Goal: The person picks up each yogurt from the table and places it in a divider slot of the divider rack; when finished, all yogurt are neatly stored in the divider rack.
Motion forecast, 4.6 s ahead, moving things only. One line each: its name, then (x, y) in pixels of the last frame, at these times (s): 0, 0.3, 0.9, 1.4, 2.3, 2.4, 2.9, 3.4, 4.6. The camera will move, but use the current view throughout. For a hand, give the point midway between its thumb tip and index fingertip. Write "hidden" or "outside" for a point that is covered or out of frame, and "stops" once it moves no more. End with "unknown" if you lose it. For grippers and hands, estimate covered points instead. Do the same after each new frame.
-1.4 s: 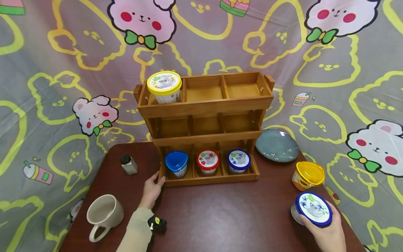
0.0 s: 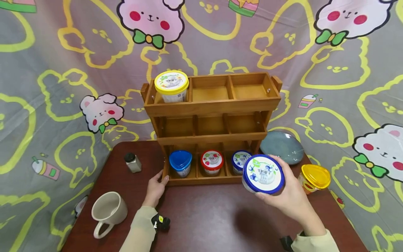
white yogurt tub with round dark blue lid: (263, 176) (262, 137) (236, 71) (216, 75) (212, 83) stops
right hand: (264, 174) (263, 136) (239, 63) (216, 67) (214, 77) (214, 76) (216, 74) (260, 68) (330, 169)

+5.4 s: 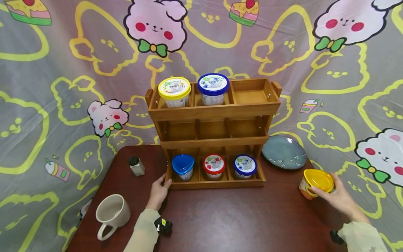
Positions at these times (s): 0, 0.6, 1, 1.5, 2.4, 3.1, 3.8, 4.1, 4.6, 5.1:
peach yogurt cup with triangular yellow-orange lid: (315, 184) (315, 184) (315, 184) (314, 184) (311, 185) (299, 188) (296, 164) (298, 138) (280, 75) (259, 74)
right hand: (325, 179) (323, 181) (322, 182) (322, 181) (317, 181) (305, 181) (302, 157) (305, 129) (287, 66) (263, 62)

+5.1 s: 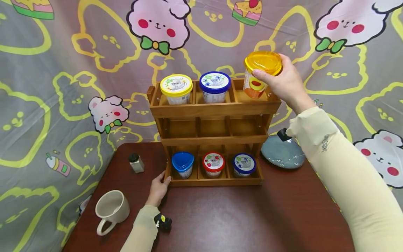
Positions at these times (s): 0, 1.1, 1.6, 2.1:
peach yogurt cup with triangular yellow-orange lid: (261, 73) (256, 82) stops
left hand: (167, 174) (167, 175) (165, 171) (142, 153)
right hand: (265, 61) (260, 72) (286, 76) (298, 131)

